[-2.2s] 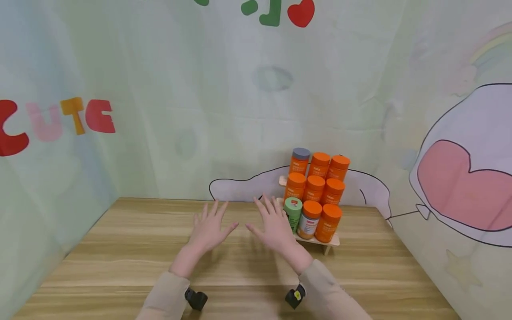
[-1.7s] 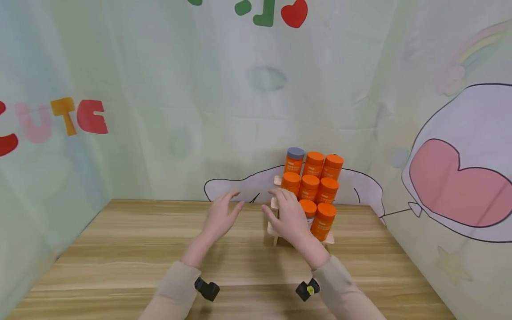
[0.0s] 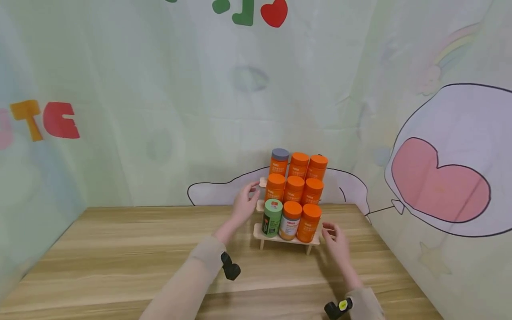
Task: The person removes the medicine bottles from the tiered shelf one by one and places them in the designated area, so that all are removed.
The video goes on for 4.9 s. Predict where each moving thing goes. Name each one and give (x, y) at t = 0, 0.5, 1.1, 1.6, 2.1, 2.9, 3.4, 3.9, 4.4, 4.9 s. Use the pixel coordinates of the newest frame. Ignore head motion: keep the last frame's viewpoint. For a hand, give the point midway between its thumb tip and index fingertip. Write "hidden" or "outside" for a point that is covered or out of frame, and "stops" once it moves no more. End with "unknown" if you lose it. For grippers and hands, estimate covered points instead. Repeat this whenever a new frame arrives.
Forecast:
left hand: (251, 185) (249, 178) (251, 178) (252, 178) (252, 179) (251, 181) (252, 180) (251, 175) (260, 147) (274, 157)
right hand: (313, 225) (309, 232) (306, 232) stops

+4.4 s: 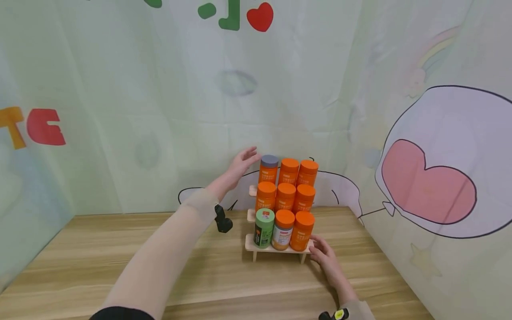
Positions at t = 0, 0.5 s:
left hand: (250, 152) (264, 162)

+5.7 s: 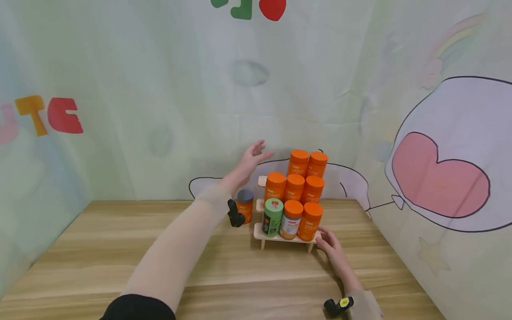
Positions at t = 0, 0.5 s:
left hand: (259, 146) (284, 147)

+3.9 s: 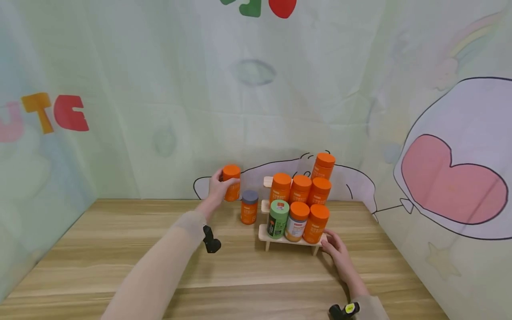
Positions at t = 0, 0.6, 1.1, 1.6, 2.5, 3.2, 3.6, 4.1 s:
orange bottle with orange lid: (231, 182) (231, 198) (233, 206) (233, 207) (234, 208) (234, 208) hidden hidden
left hand: (226, 173) (226, 190) (227, 196) (227, 198) (225, 191) (237, 160) (265, 147) (301, 144)

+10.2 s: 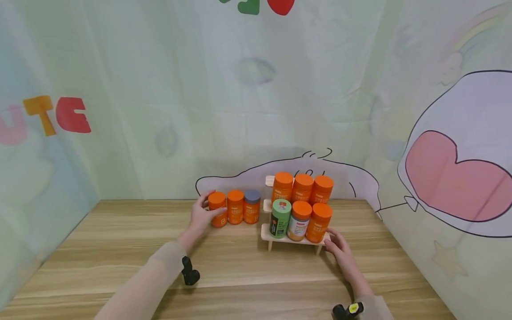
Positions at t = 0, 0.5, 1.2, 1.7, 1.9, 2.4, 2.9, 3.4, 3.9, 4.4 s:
orange bottle with orange lid: (282, 187) (282, 187) (282, 187) (282, 187) (282, 187) (282, 187) (282, 187) (282, 187) (278, 186) (260, 183)
left hand: (212, 197) (212, 198) (209, 181) (236, 165) (253, 167) (273, 177) (276, 179) (277, 180) (273, 179) (253, 170)

